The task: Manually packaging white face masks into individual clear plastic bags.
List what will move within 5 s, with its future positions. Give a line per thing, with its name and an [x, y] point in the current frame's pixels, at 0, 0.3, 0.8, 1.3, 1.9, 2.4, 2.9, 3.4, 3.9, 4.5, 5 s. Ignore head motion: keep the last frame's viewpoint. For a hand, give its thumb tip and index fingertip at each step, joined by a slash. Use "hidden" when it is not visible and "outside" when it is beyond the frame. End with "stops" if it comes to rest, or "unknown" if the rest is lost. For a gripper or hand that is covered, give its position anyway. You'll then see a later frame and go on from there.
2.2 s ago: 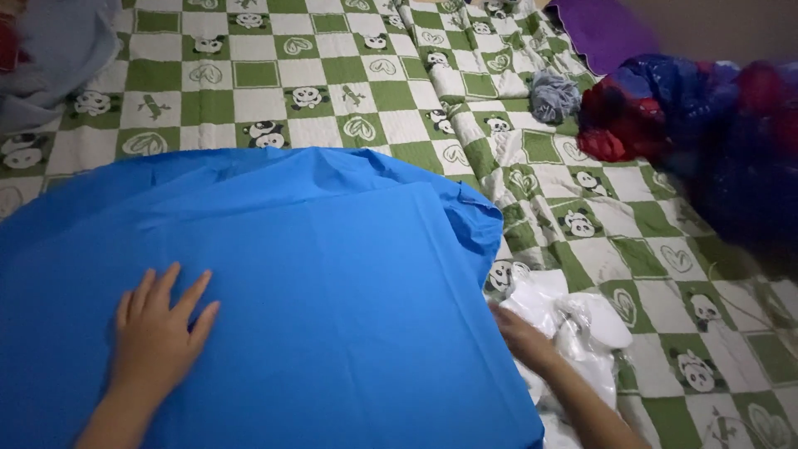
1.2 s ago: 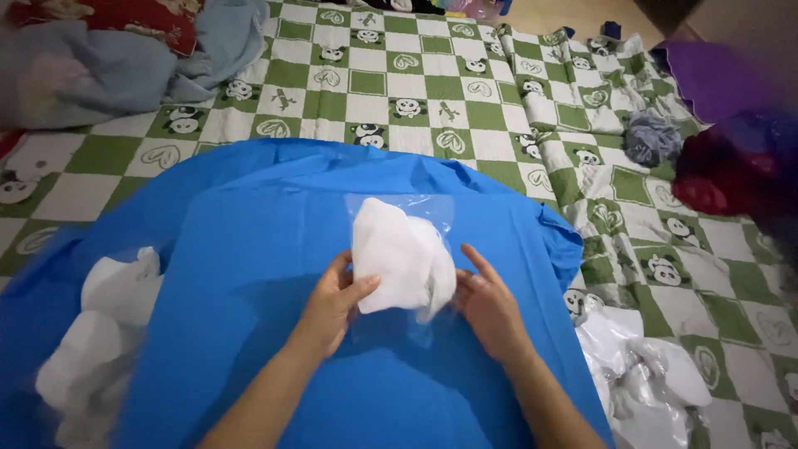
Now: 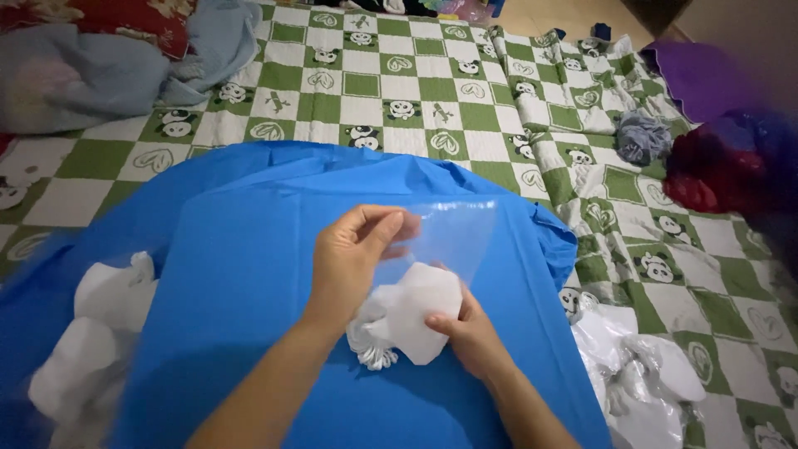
clear plastic bag: [434, 249] [295, 229] [244, 264] stops
stack of white face masks: [407, 314] [443, 292] [492, 241] [489, 240] [485, 251] stops
white face mask: hidden hidden hidden hidden hidden [463, 254] [411, 289] stops
left hand: [393, 221]/[400, 216] [251, 165]/[254, 159] [227, 204]/[207, 189] [374, 297]/[379, 272] [361, 284]/[370, 279] [370, 280]/[367, 262] [358, 294]/[366, 274] [345, 296]/[355, 285] [354, 299]/[354, 286] [360, 292]/[353, 279] [360, 283]/[355, 270]
right hand: [431, 319]/[433, 268] [460, 285]/[470, 254] [496, 230]/[515, 212] [512, 241]/[535, 234] [517, 246]/[530, 238] [490, 267]/[495, 248] [440, 295]/[435, 274] [434, 302]/[428, 286] [528, 246]/[542, 232] [516, 249]/[539, 235] [537, 246]/[544, 240]

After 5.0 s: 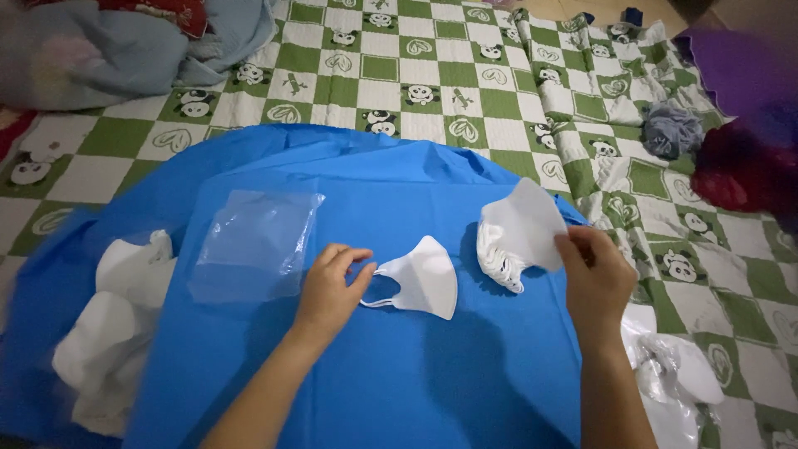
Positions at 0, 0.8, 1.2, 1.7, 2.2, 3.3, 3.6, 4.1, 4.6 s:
white face mask: [526, 226] [421, 277] [419, 278] [424, 278] [424, 278] hidden hidden hidden hidden
white face mask: hidden hidden hidden hidden [528, 227] [411, 273] [415, 279] [421, 278] [430, 289]
left hand: [375, 270]/[370, 256] [366, 280]/[372, 262] [359, 281]/[369, 272] [378, 273]/[369, 257] [375, 266]/[369, 257] [361, 266]/[364, 245] [366, 282]/[372, 264] [360, 283]/[371, 272] [373, 278]/[368, 259]
right hand: [561, 238]/[568, 232] [451, 288]/[447, 264] [451, 289]/[442, 276] [541, 243]/[558, 224] [540, 244]/[561, 228] [458, 285]/[467, 253] [451, 291]/[456, 256] [448, 293]/[443, 274] [541, 245]/[558, 226]

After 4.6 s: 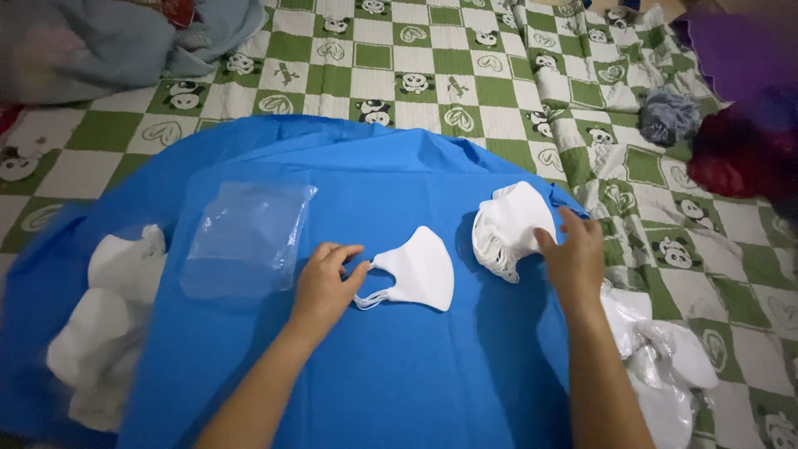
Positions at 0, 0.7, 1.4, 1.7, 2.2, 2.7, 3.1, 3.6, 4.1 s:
white face mask: hidden [523, 216] [406, 259] [399, 267] [404, 274] [417, 280] stops
white face mask: hidden hidden hidden hidden hidden hidden [522, 215] [518, 214] [430, 245]
left hand: [367, 270]/[362, 252] [368, 266]/[360, 252] [382, 277]/[366, 222] [368, 264]/[370, 241] [362, 280]/[370, 265] [377, 269]/[365, 255] [376, 265]/[364, 255] [375, 264]/[363, 253] [394, 277]/[374, 227]
right hand: [537, 234]/[553, 214] [534, 234]/[561, 206] [472, 274]/[483, 228] [451, 280]/[452, 247] [447, 287]/[440, 263] [521, 243]/[531, 224] [522, 239]/[556, 216] [542, 234]/[555, 213] [474, 265]/[480, 242]

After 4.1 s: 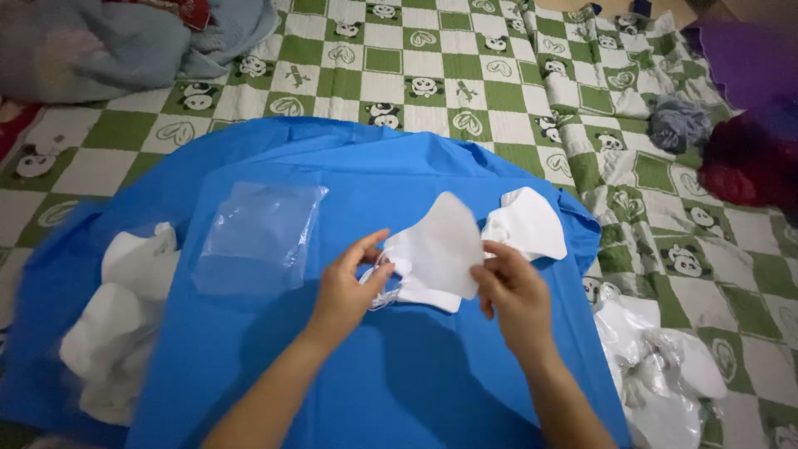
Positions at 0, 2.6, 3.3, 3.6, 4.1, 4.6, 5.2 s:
white face mask: [438, 247] [425, 269] [425, 269] [425, 269] [425, 269] hidden hidden
white face mask: hidden hidden [526, 219] [527, 217] [523, 212] [432, 257] [424, 268]
left hand: [401, 277]/[383, 228] [385, 268]/[371, 258] [386, 269]/[373, 259] [385, 269]/[372, 258] [386, 266]/[376, 252] [375, 259]/[377, 239] [372, 279]/[380, 262]

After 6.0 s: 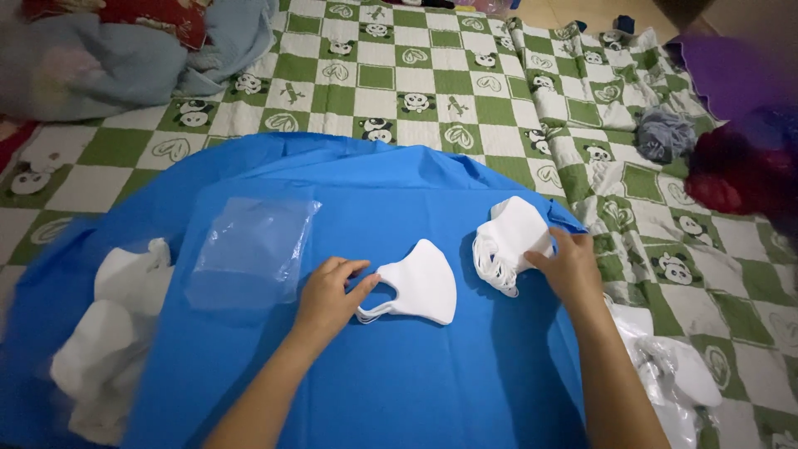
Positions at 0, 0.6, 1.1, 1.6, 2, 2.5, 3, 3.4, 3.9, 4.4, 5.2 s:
white face mask: [519, 231] [509, 228] [427, 272] [420, 281] [423, 281] [423, 281] [423, 281] [423, 281] [423, 281] hidden hidden
white face mask: hidden hidden hidden hidden hidden [517, 232] [516, 230] [519, 232] [495, 231] [400, 276] [411, 284]
left hand: [379, 280]/[368, 267] [380, 277]/[370, 260] [377, 278]/[373, 249] [372, 295]/[377, 270] [379, 291]/[374, 266] [383, 282]/[370, 264] [384, 281]/[371, 264] [383, 281]/[371, 265] [385, 275]/[373, 249] [380, 279]/[379, 250] [370, 289]/[375, 272]
right hand: [526, 256]/[555, 230] [541, 246]/[544, 240] [459, 297]/[463, 262] [452, 301]/[447, 273] [466, 296]/[460, 271] [521, 255]/[553, 227] [535, 250]/[555, 226] [551, 247]/[556, 231] [534, 255]/[540, 249] [462, 287]/[466, 256] [456, 296]/[442, 277]

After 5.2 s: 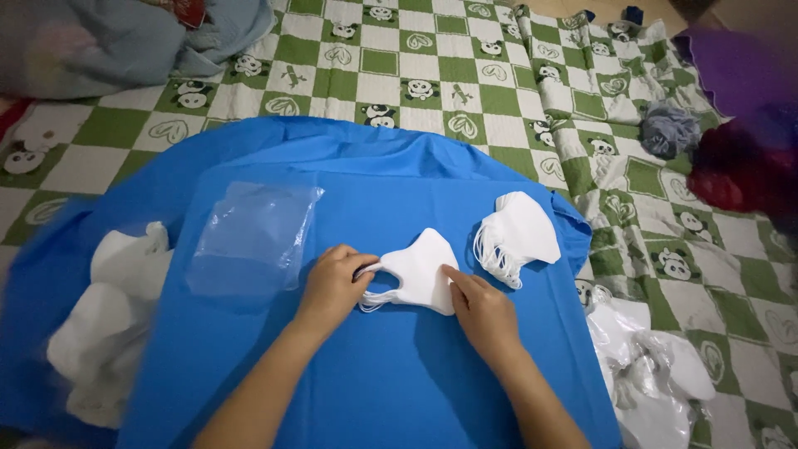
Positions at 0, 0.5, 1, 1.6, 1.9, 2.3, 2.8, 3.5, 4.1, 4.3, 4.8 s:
white face mask: hidden [522, 227] [524, 223] [442, 253] [428, 264] [423, 270] [421, 269] [425, 270] [425, 270] [425, 270] hidden
white face mask: hidden hidden hidden hidden hidden hidden hidden [521, 225] [499, 220] [443, 247] [425, 269]
left hand: [371, 278]/[377, 261] [384, 273]/[373, 255] [386, 271]/[373, 256] [403, 285]/[385, 230] [372, 262]/[375, 244] [378, 284]/[379, 258] [370, 278]/[377, 259] [384, 274]/[375, 256] [388, 264]/[383, 237] [403, 281]/[385, 225] [376, 267]/[381, 250]
right hand: [458, 287]/[445, 268] [535, 244]/[555, 219] [533, 244]/[559, 218] [485, 274]/[490, 248] [466, 284]/[472, 246] [453, 288]/[447, 260] [455, 285]/[445, 266] [523, 248]/[553, 223] [534, 240]/[541, 220] [488, 266]/[495, 239] [458, 287]/[460, 255]

